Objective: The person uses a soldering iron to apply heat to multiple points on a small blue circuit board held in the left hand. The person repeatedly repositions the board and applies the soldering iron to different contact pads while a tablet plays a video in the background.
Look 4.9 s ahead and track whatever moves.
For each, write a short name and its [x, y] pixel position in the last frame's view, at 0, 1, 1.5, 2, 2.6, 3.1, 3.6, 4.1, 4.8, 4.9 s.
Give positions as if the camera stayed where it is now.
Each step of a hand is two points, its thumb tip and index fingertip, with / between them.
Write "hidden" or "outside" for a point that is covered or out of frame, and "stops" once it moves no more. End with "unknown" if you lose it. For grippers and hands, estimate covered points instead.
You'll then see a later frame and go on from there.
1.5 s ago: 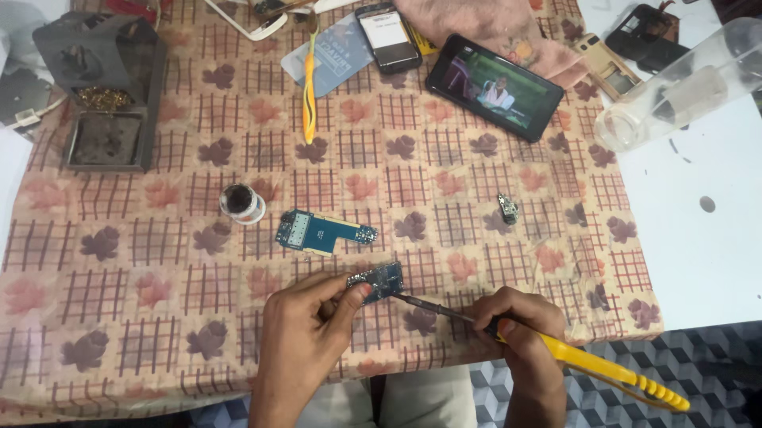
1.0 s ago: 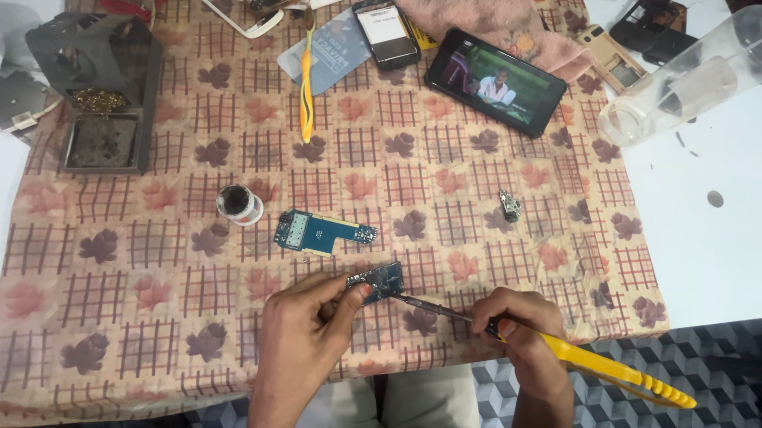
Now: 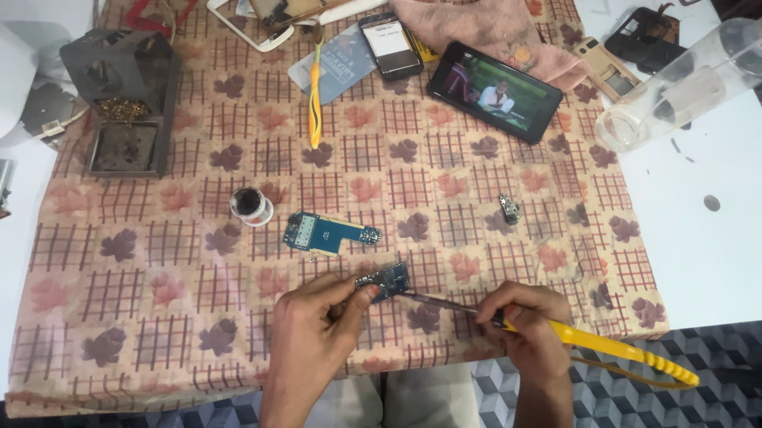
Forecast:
left hand: [371, 291]/[360, 290] [368, 298]/[364, 290] [371, 300]/[367, 300] [369, 294]/[362, 297] [370, 290]/[360, 296] [372, 289]/[371, 284] stops
right hand: [518, 315]/[489, 315] [515, 322]/[485, 321] [521, 307]/[490, 308] [520, 310]/[492, 310] [511, 321]/[483, 322] [528, 309]/[493, 309] [528, 309]/[492, 307] [534, 310]/[497, 308] stops

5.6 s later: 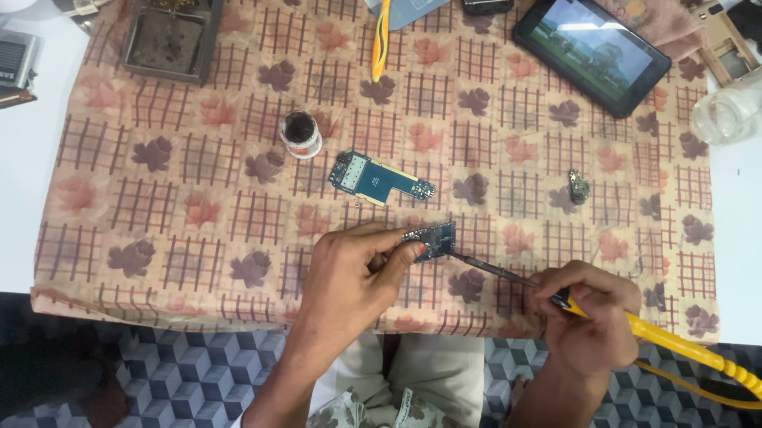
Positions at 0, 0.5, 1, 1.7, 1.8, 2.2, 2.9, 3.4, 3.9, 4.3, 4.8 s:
yellow soldering iron: [631, 323] [628, 323] [626, 322] [623, 324] [616, 330] [619, 324] [624, 325] [614, 340] [610, 332] [608, 332] [608, 322]
left hand: [414, 251]/[418, 238] [414, 251]/[419, 237] [414, 251]/[414, 236] [416, 248]/[410, 246] [417, 247]/[412, 240] [424, 263]/[421, 241] [422, 257]/[422, 241] [418, 250]/[411, 255] [412, 248]/[403, 259] [412, 247]/[391, 263] [409, 245]/[395, 259]
right hand: [593, 302]/[551, 300] [591, 304]/[547, 295] [589, 300]/[546, 292] [585, 300]/[543, 288] [575, 305]/[533, 292] [583, 302]/[538, 292] [584, 302]/[540, 293] [559, 312]/[521, 308] [555, 308]/[519, 302] [556, 308]/[520, 303] [563, 289]/[529, 289]

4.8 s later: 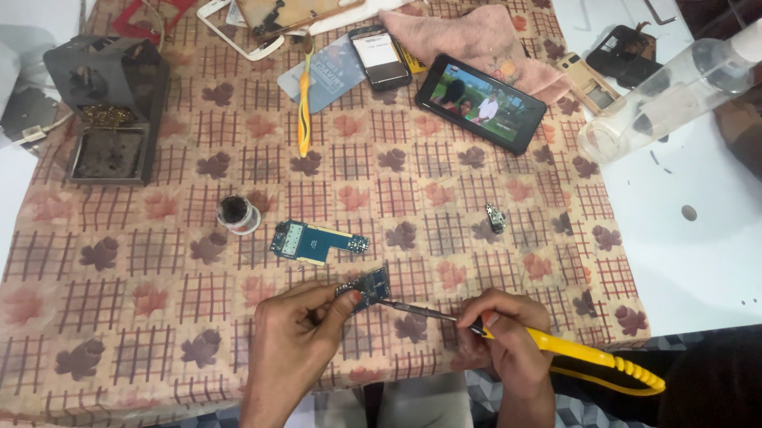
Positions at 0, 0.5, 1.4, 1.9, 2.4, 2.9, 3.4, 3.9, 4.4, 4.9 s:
yellow soldering iron: [536, 339] [538, 339] [541, 339] [546, 342] [538, 347] [541, 202] [514, 158] [520, 176] [493, 139] [567, 323]
black smartphone playing a video: [481, 103] [481, 103] [481, 103] [481, 103] [481, 103] [481, 103] [466, 102] [473, 111] [469, 94] [472, 113]
left hand: [349, 298]/[340, 313] [353, 296]/[349, 295] [353, 291]/[343, 303] [358, 294]/[349, 297] [357, 295]/[352, 287] [354, 293]/[339, 306] [351, 296]/[340, 302] [350, 293]/[333, 309] [349, 294]/[336, 310] [347, 299]/[330, 315]
right hand: [493, 315]/[467, 321] [494, 318]/[464, 321] [497, 320]/[469, 323] [501, 324]/[473, 325] [494, 334]/[470, 334] [525, 181]/[519, 178] [486, 152]/[512, 138] [492, 160]/[519, 150] [466, 130]/[494, 111] [607, 300]/[534, 299]

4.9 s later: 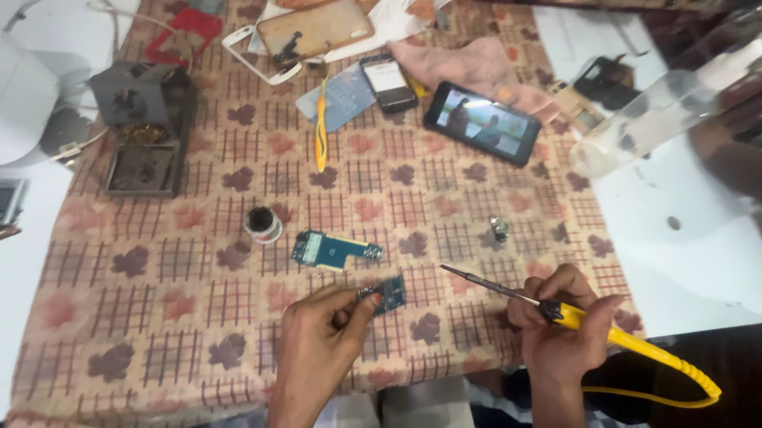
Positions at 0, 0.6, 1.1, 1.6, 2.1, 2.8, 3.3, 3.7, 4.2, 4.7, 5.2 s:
yellow soldering iron: [583, 320] [568, 340] [562, 345] [560, 343] [563, 341] [561, 345] [560, 347] stops
left hand: [372, 300]/[356, 316] [374, 295]/[361, 309] [380, 299]/[364, 314] [381, 298]/[366, 309] [381, 299]/[368, 304] [381, 300]/[375, 299] [380, 303]/[375, 298] [381, 301]/[371, 307] [383, 304]/[370, 311] [382, 303]/[367, 318] [381, 306]/[368, 317]
right hand: [621, 296]/[551, 299] [544, 338]/[512, 313] [523, 335]/[506, 325] [521, 333]/[504, 326] [529, 331]/[506, 329] [526, 333]/[507, 329] [521, 330]/[502, 327] [516, 334]/[498, 328] [515, 337]/[498, 333] [511, 333]/[491, 330] [511, 327]/[492, 327]

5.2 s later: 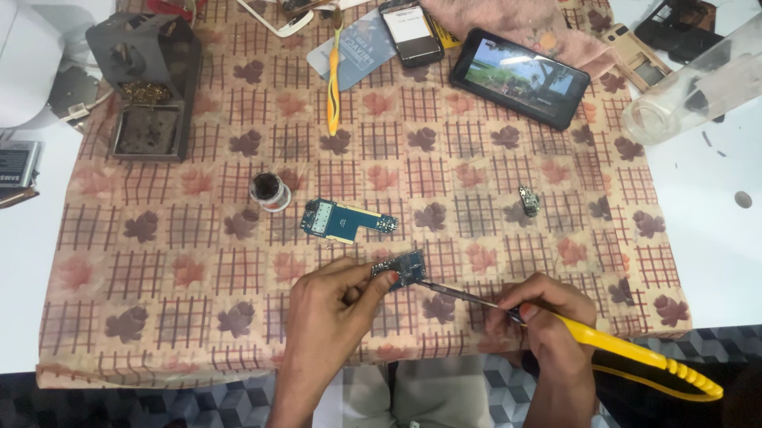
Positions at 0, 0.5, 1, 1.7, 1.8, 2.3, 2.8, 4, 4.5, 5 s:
right hand: [530, 307]/[508, 305] [531, 312]/[508, 307] [525, 313]/[502, 309] [524, 312]/[508, 300] [535, 306]/[517, 296] [518, 320]/[498, 315] [522, 311]/[505, 309] [521, 310]/[501, 306] [524, 304]/[506, 299] [519, 315]/[501, 312]

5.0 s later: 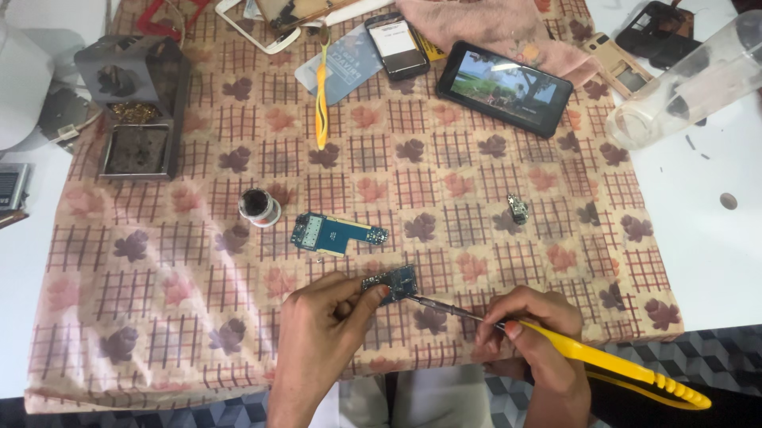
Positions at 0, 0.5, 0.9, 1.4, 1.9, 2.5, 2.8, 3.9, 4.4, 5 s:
yellow soldering iron: [567, 346] [573, 340] [571, 342] [576, 336] [566, 341] [558, 338] [558, 334] [566, 335] stops
left hand: [378, 294]/[364, 305] [381, 290]/[363, 305] [379, 289]/[366, 300] [381, 290]/[370, 295] [381, 287]/[372, 287] [383, 293]/[371, 295] [383, 295]/[370, 297] [378, 296]/[366, 305] [380, 293]/[364, 306] [382, 294]/[369, 300]
right hand: [513, 322]/[495, 319] [518, 319]/[503, 316] [517, 322]/[499, 318] [530, 320]/[504, 314] [521, 328]/[496, 318] [510, 322]/[489, 318] [508, 316]/[490, 312] [520, 312]/[501, 309] [519, 305]/[505, 309] [521, 303]/[511, 295]

